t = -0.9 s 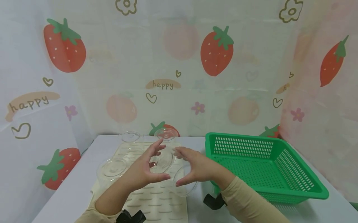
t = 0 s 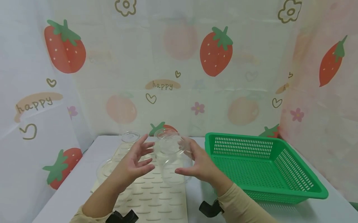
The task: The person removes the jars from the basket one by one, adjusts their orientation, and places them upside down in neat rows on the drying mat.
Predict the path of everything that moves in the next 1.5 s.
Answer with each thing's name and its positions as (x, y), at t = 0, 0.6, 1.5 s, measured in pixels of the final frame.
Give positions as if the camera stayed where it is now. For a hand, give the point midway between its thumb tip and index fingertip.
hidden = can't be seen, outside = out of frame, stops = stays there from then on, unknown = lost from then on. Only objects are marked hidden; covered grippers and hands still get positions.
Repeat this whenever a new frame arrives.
clear plastic jar: (172, 159) (164, 168) (162, 181)
left hand: (151, 146) (141, 145) (136, 149)
right hand: (175, 151) (167, 159) (164, 169)

